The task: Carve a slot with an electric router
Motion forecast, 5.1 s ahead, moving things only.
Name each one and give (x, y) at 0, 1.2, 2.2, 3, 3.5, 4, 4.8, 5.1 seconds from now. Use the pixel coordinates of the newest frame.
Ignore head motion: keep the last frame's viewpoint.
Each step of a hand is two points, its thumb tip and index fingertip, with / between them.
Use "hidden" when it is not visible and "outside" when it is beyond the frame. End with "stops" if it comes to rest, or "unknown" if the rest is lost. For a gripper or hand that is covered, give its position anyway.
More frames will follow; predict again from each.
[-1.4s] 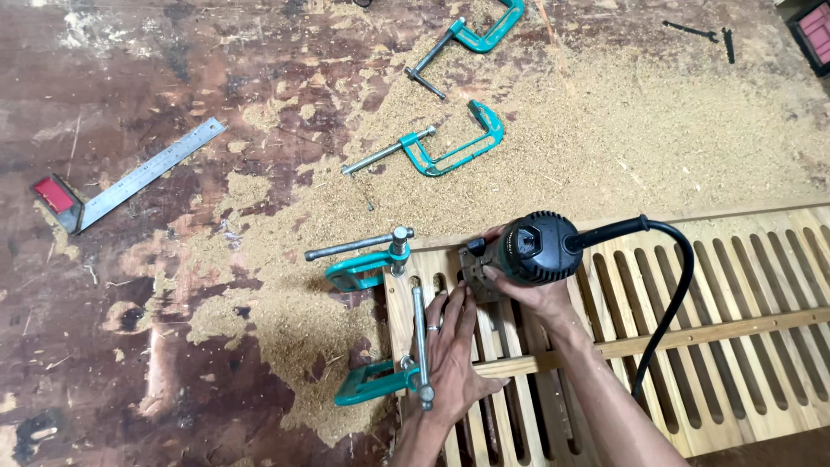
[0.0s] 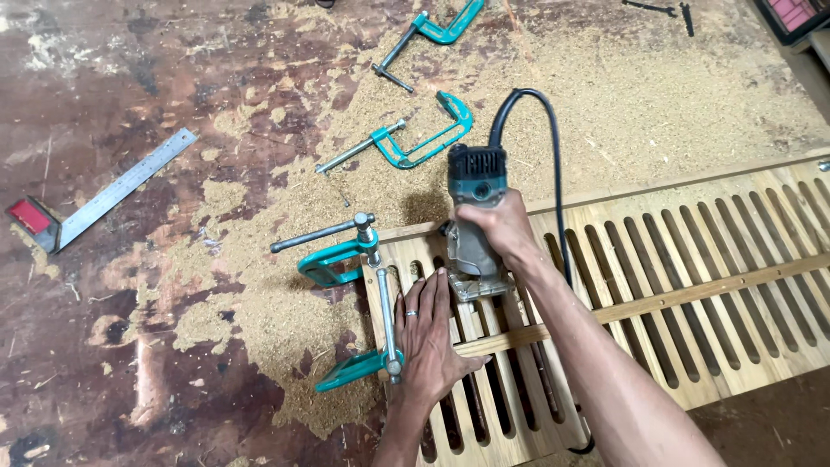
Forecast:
black and teal corded trim router: (477, 214) (501, 213) (523, 251) (526, 266) (524, 263) (521, 267) (517, 258) (519, 257)
left hand: (493, 361)/(441, 273) (491, 295)/(468, 268) (494, 319)/(468, 275) (488, 318)/(467, 271) (480, 315)/(461, 269) (478, 316)/(461, 275) (471, 308)/(458, 267) (473, 310)/(461, 272)
right hand: (457, 213)/(459, 203) (476, 214)/(486, 205) (480, 265)/(490, 252) (493, 282)/(501, 247) (491, 279)/(500, 244) (556, 262)/(522, 233) (468, 269)/(499, 235) (470, 263)/(503, 230)

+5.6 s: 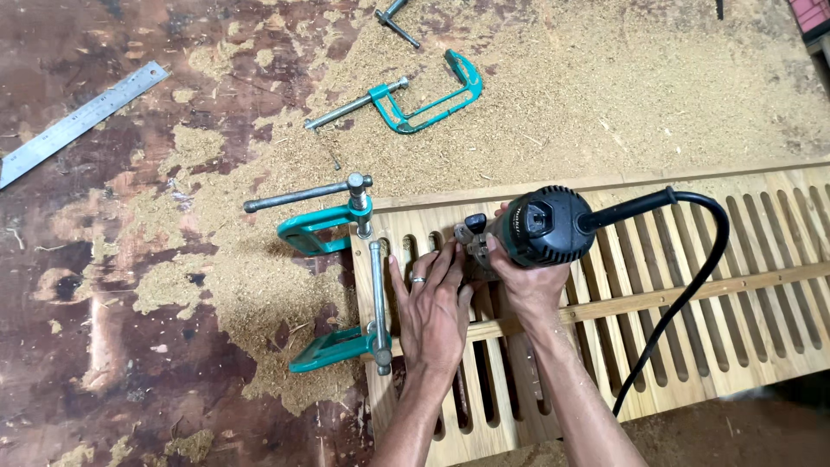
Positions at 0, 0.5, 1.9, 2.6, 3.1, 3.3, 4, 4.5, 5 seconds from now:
black and teal corded trim router: (528, 235) (525, 222) (525, 210) (528, 210) (528, 208) (531, 207) (536, 215) (540, 230) (541, 233)
left hand: (472, 285)/(463, 250) (473, 279)/(460, 242) (474, 272)/(461, 241) (464, 278)/(466, 268) (477, 290)/(466, 260) (489, 298)/(468, 263) (510, 343)/(471, 271) (512, 340)/(467, 249) (505, 343)/(461, 239)
right hand: (471, 233)/(511, 202) (470, 233)/(510, 200) (475, 216)/(510, 185) (475, 218)/(512, 185) (472, 217)/(509, 185) (471, 219)/(498, 188) (479, 227)/(496, 200) (482, 239)/(502, 212) (482, 240)/(501, 216)

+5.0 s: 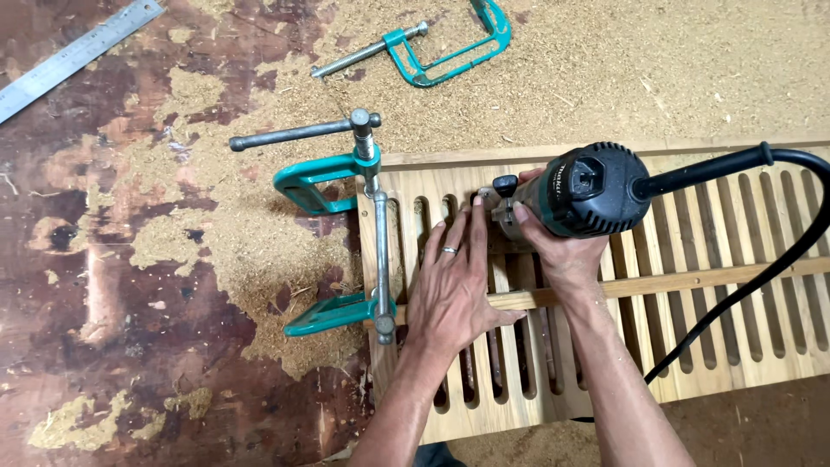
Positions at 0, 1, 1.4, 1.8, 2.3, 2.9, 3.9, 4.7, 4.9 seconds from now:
black and teal corded trim router: (573, 197) (578, 231) (577, 226) (573, 226) (575, 238) (578, 236) (581, 244) (576, 254) (576, 252)
left hand: (522, 318)/(481, 202) (540, 318)/(484, 204) (531, 319)/(484, 206) (524, 320)/(483, 202) (526, 323)/(488, 206) (529, 323)/(488, 205) (522, 321)/(489, 204) (516, 320)/(489, 219) (517, 321)/(490, 218)
right hand: (505, 204)/(528, 177) (511, 237)/(535, 204) (509, 235)/(537, 200) (504, 235)/(533, 199) (497, 243)/(533, 210) (510, 245)/(540, 208) (507, 252)/(536, 216) (511, 251)/(542, 219) (513, 251)/(543, 218)

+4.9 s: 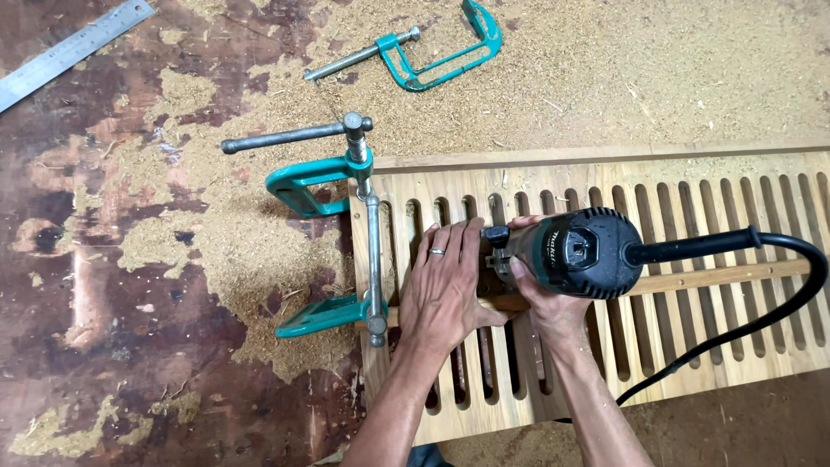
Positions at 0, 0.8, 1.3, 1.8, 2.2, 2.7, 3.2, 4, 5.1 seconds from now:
black and teal corded trim router: (564, 254) (560, 256) (562, 239) (557, 202) (563, 248) (557, 201) (555, 174) (560, 176) (571, 244)
left hand: (508, 323)/(481, 221) (508, 327)/(475, 221) (511, 323)/(475, 210) (514, 322)/(469, 208) (509, 328)/(468, 204) (509, 328)/(470, 205) (511, 322)/(469, 203) (512, 323)/(465, 208) (518, 324)/(470, 233)
right hand: (503, 253)/(533, 221) (499, 254)/(531, 222) (492, 240)/(530, 206) (490, 209)/(523, 179) (500, 246)/(528, 214) (493, 201)/(528, 171) (490, 181)/(518, 154) (498, 191)/(534, 158) (517, 253)/(549, 209)

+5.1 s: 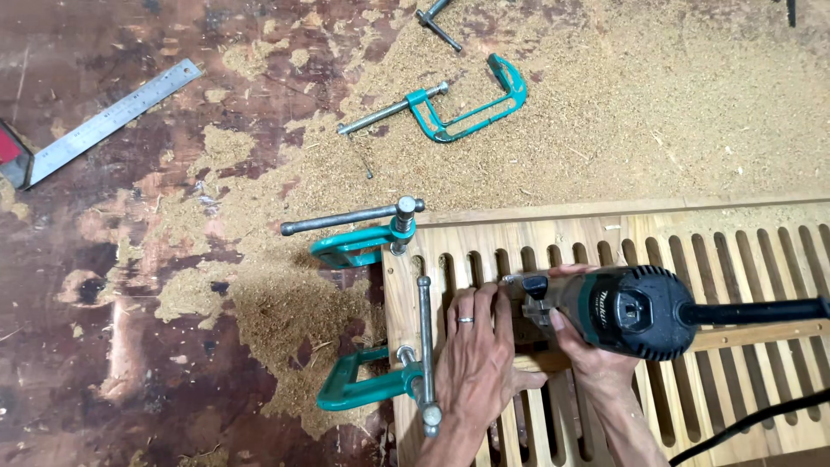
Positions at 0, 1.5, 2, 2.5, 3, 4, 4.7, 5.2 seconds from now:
black and teal corded trim router: (610, 309) (599, 253) (605, 286) (610, 313) (603, 313) (588, 223) (599, 270) (603, 263)
left hand: (551, 384)/(500, 289) (548, 378)/(511, 275) (542, 384)/(511, 257) (543, 382)/(509, 260) (544, 382)/(506, 256) stops
right hand: (552, 314)/(585, 271) (545, 263)/(574, 224) (551, 299)/(575, 254) (555, 315)/(593, 274) (546, 312)/(572, 276) (535, 232)/(567, 198) (552, 291)/(573, 241) (549, 275)/(580, 233)

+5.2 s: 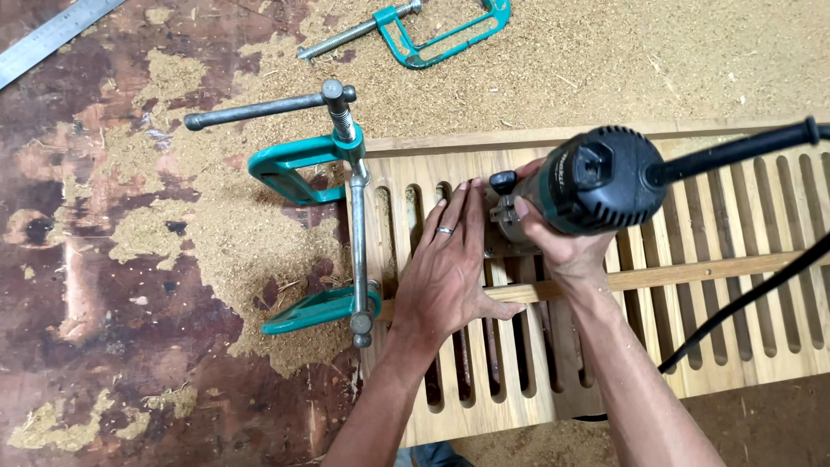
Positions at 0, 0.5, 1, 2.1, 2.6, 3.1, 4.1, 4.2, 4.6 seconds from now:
black and teal corded trim router: (581, 188) (560, 133) (560, 121) (593, 140) (604, 153) (621, 182) (621, 194) (623, 194) (618, 187)
left hand: (522, 325)/(477, 186) (524, 321)/(479, 190) (520, 318)/(486, 194) (537, 314)/(514, 205) (537, 319)/(513, 205) (537, 324)/(512, 194) stops
right hand: (522, 204)/(557, 156) (519, 139)/(537, 109) (529, 119)/(542, 103) (550, 137)/(568, 132) (557, 159)/(571, 137) (558, 197)/(583, 169) (552, 211)/(586, 172) (552, 210)/(584, 171) (548, 202)/(582, 163)

